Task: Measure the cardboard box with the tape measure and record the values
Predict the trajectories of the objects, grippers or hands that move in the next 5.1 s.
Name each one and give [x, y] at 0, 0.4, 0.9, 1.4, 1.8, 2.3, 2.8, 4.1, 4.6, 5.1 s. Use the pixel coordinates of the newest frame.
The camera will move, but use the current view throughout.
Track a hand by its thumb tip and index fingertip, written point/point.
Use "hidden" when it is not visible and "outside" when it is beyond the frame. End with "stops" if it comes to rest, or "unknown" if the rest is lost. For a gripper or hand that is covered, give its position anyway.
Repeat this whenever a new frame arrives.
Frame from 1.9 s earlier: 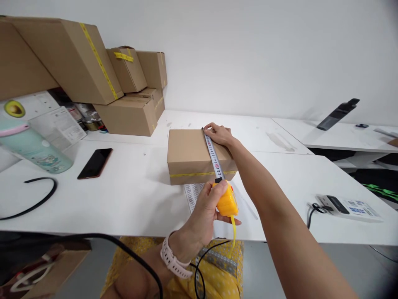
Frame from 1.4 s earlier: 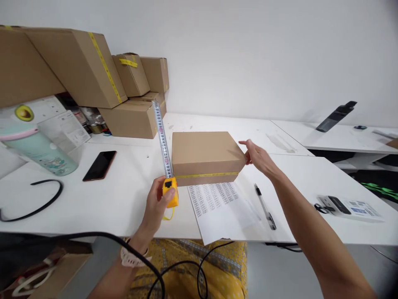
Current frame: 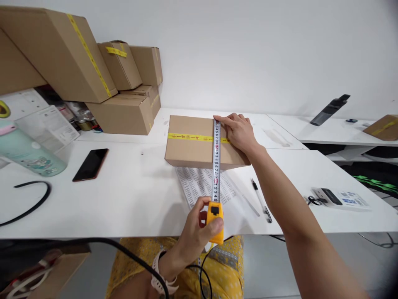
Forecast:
cardboard box with yellow tape: [205, 142] [206, 142] [206, 143] [204, 150] [205, 171] [210, 173] [203, 156] [209, 154] [208, 147] [208, 147]
yellow tape measure: [215, 221] [216, 222] [216, 224] [204, 230] [209, 249] [207, 248] [206, 247] [167, 184] stops
black and clear pen: [261, 200] [261, 200] [261, 200] [261, 200] [261, 200] [261, 200] [261, 200] [261, 200] [261, 200] [256, 189]
printed paper sheet: [208, 189] [208, 189] [208, 189] [208, 189] [208, 189] [208, 189] [208, 189] [216, 208] [213, 208] [211, 202]
left hand: [223, 218]/[215, 206] [223, 218]/[217, 208] [224, 220]/[216, 209] [213, 249]/[204, 212] [216, 272]/[217, 234] [216, 271]/[217, 235] [214, 269]/[215, 232] [197, 197]/[179, 166] [189, 186]/[171, 159] [201, 233]/[207, 223]
right hand: [225, 122]/[213, 117] [225, 121]/[214, 117] [225, 121]/[214, 118] [218, 134]/[221, 124] [223, 177]/[230, 158] [229, 193]/[232, 182] [319, 146]/[274, 140] [237, 207]/[237, 198] [237, 211]/[236, 202] [257, 190]/[257, 184]

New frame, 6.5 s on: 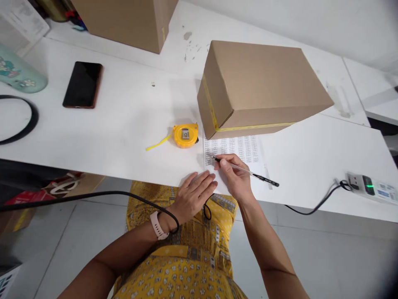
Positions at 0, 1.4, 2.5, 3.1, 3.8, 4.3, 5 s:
right hand: [222, 159]/[217, 161] [212, 166]/[217, 172] [213, 165]/[219, 172] stops

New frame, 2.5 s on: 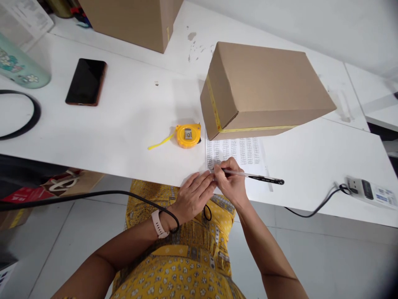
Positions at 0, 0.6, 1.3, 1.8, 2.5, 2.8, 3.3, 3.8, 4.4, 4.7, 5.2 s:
yellow tape measure: [188, 135] [188, 135] [188, 135] [188, 135] [188, 135] [188, 135] [188, 135] [188, 135] [188, 135] [191, 136] [226, 167]
black and clear pen: [249, 175] [249, 175] [251, 175] [250, 175] [251, 174] [251, 174] [253, 174] [252, 175] [274, 173] [277, 171] [266, 164]
left hand: [211, 191]/[217, 182] [211, 191]/[216, 182] [212, 191]/[217, 182] [212, 191]/[217, 182] [212, 191]/[217, 183] [212, 192]/[217, 182] [212, 192]/[217, 183] [212, 191]/[217, 183] [213, 194]/[218, 186] [194, 155]/[193, 138] [229, 184]/[225, 156]
right hand: [215, 165]/[221, 172] [215, 165]/[221, 173] [218, 164]/[223, 172] [217, 164]/[222, 172] [217, 165]/[223, 172] [218, 165]/[223, 172] [220, 164]/[225, 172] [219, 164]/[224, 172] [259, 157]/[261, 159] [285, 165]/[279, 155] [285, 165]/[262, 156]

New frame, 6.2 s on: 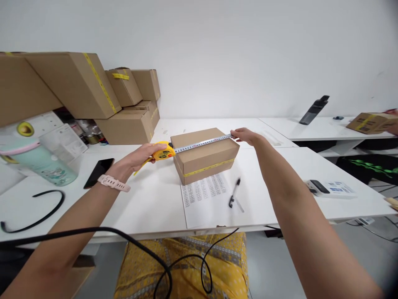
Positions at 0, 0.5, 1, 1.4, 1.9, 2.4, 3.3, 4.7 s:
cardboard box with yellow tape: [205, 154] [203, 154] [201, 152] [195, 158] [193, 158] [193, 158] [193, 158] [195, 151]
yellow tape measure: [164, 151] [165, 152] [163, 149] [152, 147] [151, 147] [150, 147] [206, 189] [187, 200]
left hand: [168, 146]/[170, 152] [169, 143]/[172, 150] [167, 140]/[169, 142] [155, 138]/[160, 142] [154, 140]/[159, 143] [154, 140]/[161, 143] [210, 173]/[208, 179] [196, 206]/[190, 186]
right hand: [229, 133]/[231, 138] [224, 134]/[225, 139] [224, 133]/[228, 137] [226, 144]/[229, 151] [226, 144]/[227, 152] [225, 145]/[227, 152] [206, 136]/[202, 143] [215, 132]/[207, 131]

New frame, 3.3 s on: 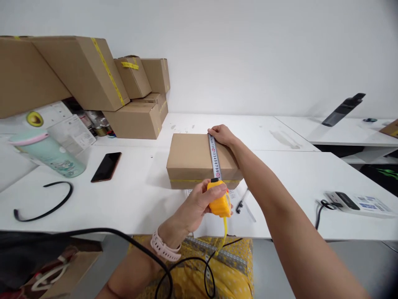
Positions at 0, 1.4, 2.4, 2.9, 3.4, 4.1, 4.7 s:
cardboard box with yellow tape: [203, 159] [207, 152] [205, 153] [203, 166] [213, 148] stops
yellow tape measure: [220, 199] [197, 208] [211, 217] [211, 245] [211, 247] [187, 286] [191, 227]
left hand: [228, 184]/[223, 188] [208, 219]/[200, 192] [223, 232]/[213, 206] [217, 272]/[216, 227] [216, 272]/[216, 231] outside/[197, 260] [200, 247]/[189, 196]
right hand: [221, 137]/[215, 143] [232, 132]/[221, 130] [222, 136]/[214, 127] [210, 180]/[218, 162] [254, 146]/[239, 144] [256, 190]/[243, 188] [223, 206]/[222, 198]

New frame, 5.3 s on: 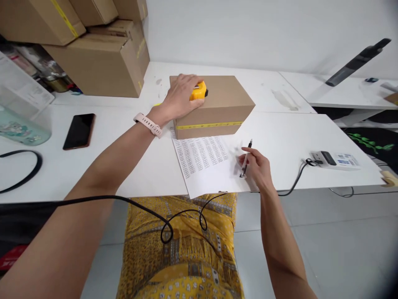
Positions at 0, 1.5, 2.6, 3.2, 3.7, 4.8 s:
yellow tape measure: [198, 91] [227, 94] stops
black and clear pen: [246, 159] [249, 186] [233, 175] stops
printed paper sheet: [205, 164] [222, 166] [224, 162] stops
left hand: [205, 101]/[206, 84] [208, 172]/[226, 159] [202, 173]/[222, 158] stops
right hand: [248, 154]/[241, 150] [224, 177]/[227, 177] [209, 171]/[213, 177] stops

